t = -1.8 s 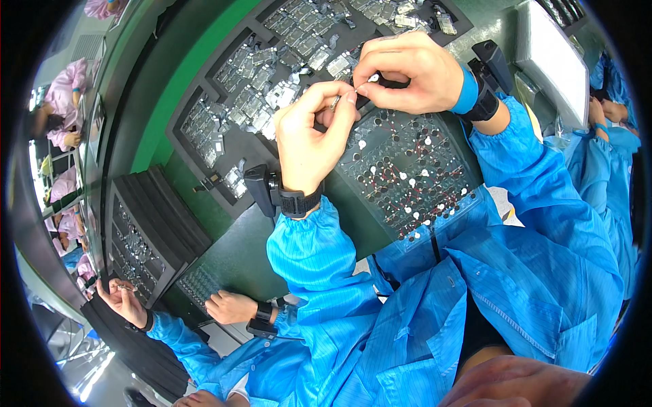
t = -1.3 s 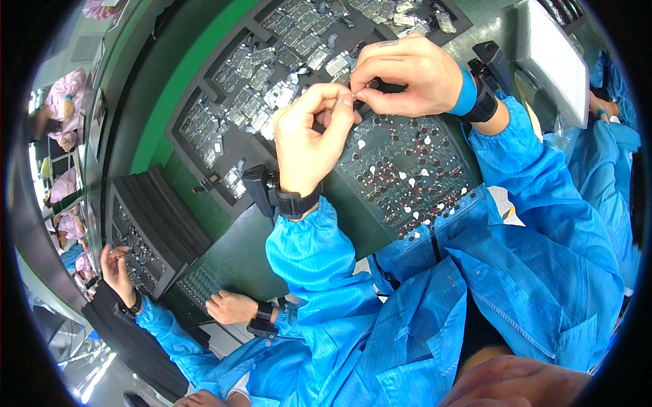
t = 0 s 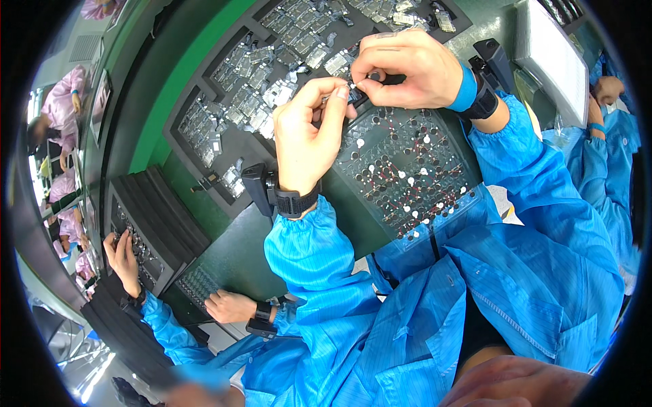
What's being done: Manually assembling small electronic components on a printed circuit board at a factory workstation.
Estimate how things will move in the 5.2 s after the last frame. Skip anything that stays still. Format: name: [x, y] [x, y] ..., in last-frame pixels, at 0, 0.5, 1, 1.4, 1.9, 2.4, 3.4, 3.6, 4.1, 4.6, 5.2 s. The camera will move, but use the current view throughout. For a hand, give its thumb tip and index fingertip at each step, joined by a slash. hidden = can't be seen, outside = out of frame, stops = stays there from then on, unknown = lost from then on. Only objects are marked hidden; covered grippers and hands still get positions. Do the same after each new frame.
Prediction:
left hand: [341, 91]/[344, 86] [345, 95]/[347, 90] [349, 93]/[352, 91] [346, 93]/[350, 91] [347, 94]/[352, 92] [349, 94]/[353, 90] [342, 89]/[346, 89] [337, 89]/[340, 87] [314, 62]/[305, 59] [304, 38]/[298, 35] [330, 13]/[304, 10]
right hand: [367, 83]/[364, 78] [369, 88]/[364, 81] [372, 89]/[370, 83] [369, 87]/[365, 81] [370, 88]/[366, 80] [367, 88]/[364, 79] [366, 81]/[363, 78] [360, 81]/[356, 77] outside outside [374, 1]/outside

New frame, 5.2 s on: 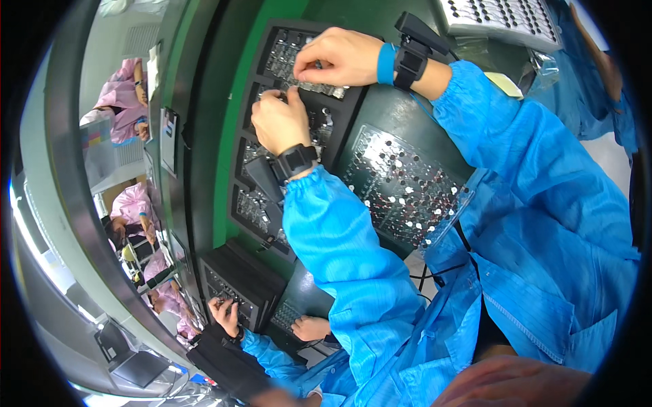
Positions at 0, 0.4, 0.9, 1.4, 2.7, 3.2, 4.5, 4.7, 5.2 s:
small circuit board: hidden hidden [266, 98] [278, 169] [311, 145] [316, 150] [314, 152] [304, 149] [306, 147]
coin vibration motor with wires: hidden hidden hidden hidden [332, 144] hidden hidden hidden [329, 130]
left hand: [291, 90]/[274, 96] [290, 89]/[279, 88] [274, 100]/[262, 101] [276, 169]/[270, 163] [307, 153]/[300, 148] [311, 154]/[307, 149] [311, 156]/[306, 150] [305, 155]/[293, 145] [307, 153]/[295, 144]
right hand: [302, 76]/[300, 72] [311, 104]/[308, 97] [356, 162]/[352, 157] [361, 163]/[362, 159] [325, 145]/[325, 141] [327, 143]/[320, 138] [324, 147]/[312, 144] [319, 140]/[308, 138] [321, 145]/[315, 140]

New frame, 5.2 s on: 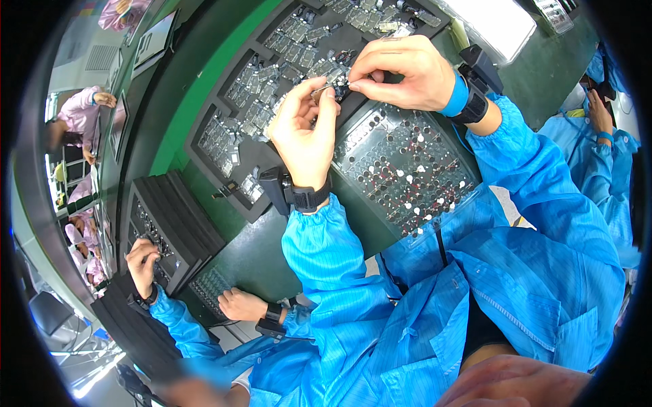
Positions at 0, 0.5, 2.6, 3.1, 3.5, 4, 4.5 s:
small circuit board: [331, 84] [333, 85] [364, 68] [358, 74] [357, 74] [359, 75] [357, 82]
left hand: [330, 91]/[320, 76] [333, 92]/[324, 78] [351, 78]/[349, 72] [350, 80]/[350, 74] [350, 80]/[349, 76] stops
right hand: [360, 86]/[356, 78] [364, 86]/[361, 80] [379, 62]/[378, 57] stops

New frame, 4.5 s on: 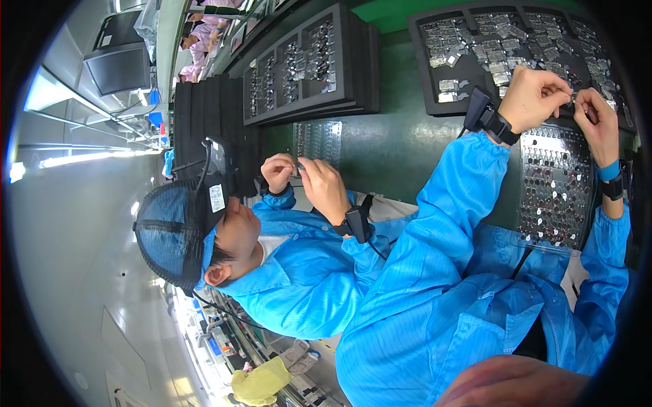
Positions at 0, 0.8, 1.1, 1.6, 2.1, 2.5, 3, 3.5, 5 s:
small circuit board: [569, 101] [574, 99] [574, 99] [571, 100] [569, 104] [554, 103] [544, 83] [540, 34] hidden
left hand: [565, 97]/[567, 96] [567, 96]/[568, 94] [567, 96]/[568, 93] [565, 98]/[567, 95] [565, 99]/[565, 96] [551, 98]/[552, 91] [539, 78]/[539, 69] [548, 34]/[543, 27] [538, 55]/[531, 36]
right hand: [581, 106]/[583, 104] [582, 103]/[584, 101] [582, 101]/[584, 99] [580, 105]/[583, 102] [578, 109]/[580, 104] [567, 106]/[571, 104] [561, 96]/[565, 92] [586, 89]/[588, 90] unknown

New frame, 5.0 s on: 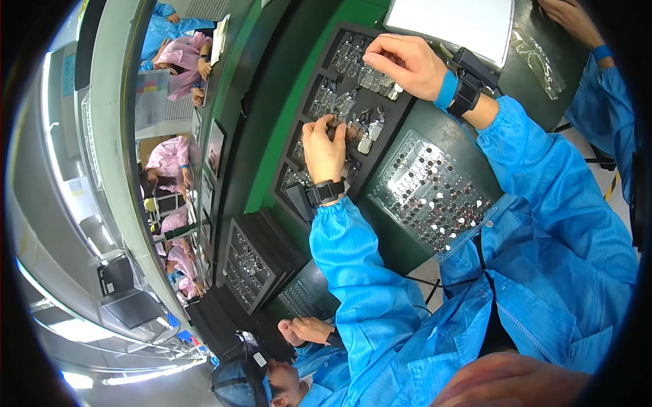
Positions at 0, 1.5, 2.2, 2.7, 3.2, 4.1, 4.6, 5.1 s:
small circuit board: hidden hidden [308, 156] [307, 153] [361, 144] [358, 150] [359, 160] [361, 160]
left hand: [342, 125]/[329, 117] [350, 106]/[343, 100] [311, 153]/[302, 152] [313, 152]/[301, 150] [356, 153]/[353, 144] [359, 151]/[355, 149] [365, 154]/[362, 150] [367, 155]/[365, 153]
right hand: [366, 59]/[371, 57] [368, 63]/[371, 61] [397, 184]/[387, 184] [408, 199]/[404, 197] [372, 122]/[368, 119] [380, 149]/[368, 140] [373, 150]/[366, 146] [375, 153]/[369, 148]

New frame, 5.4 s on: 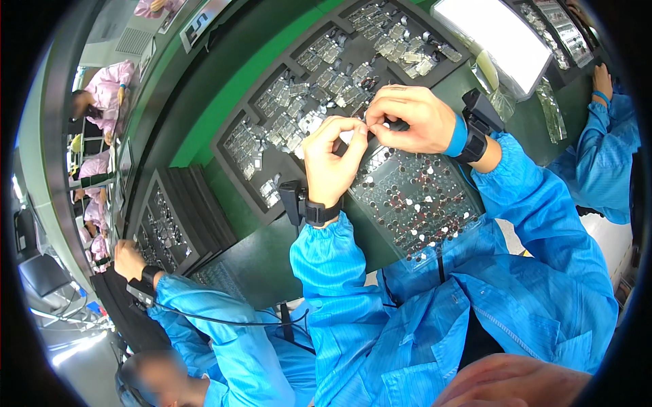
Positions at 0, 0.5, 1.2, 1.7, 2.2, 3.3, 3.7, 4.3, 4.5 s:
small circuit board: [351, 133] [346, 109] [360, 118] [366, 121] [370, 123] [368, 124] [370, 122] [375, 124] [381, 117]
left hand: [362, 130]/[359, 125] [346, 118]/[333, 101] [357, 117]/[356, 113] [359, 121]/[361, 120] [361, 123]/[361, 123] [360, 123]/[359, 122] [364, 124]/[363, 122] [370, 128]/[368, 123] [372, 121]/[370, 118]
right hand: [378, 126]/[375, 120] [382, 112]/[382, 104] [381, 114]/[382, 107] [380, 115]/[379, 108] [383, 118]/[382, 112] [381, 117]/[379, 110] [384, 120]/[383, 112] [388, 123]/[384, 114] [391, 110]/[389, 105]

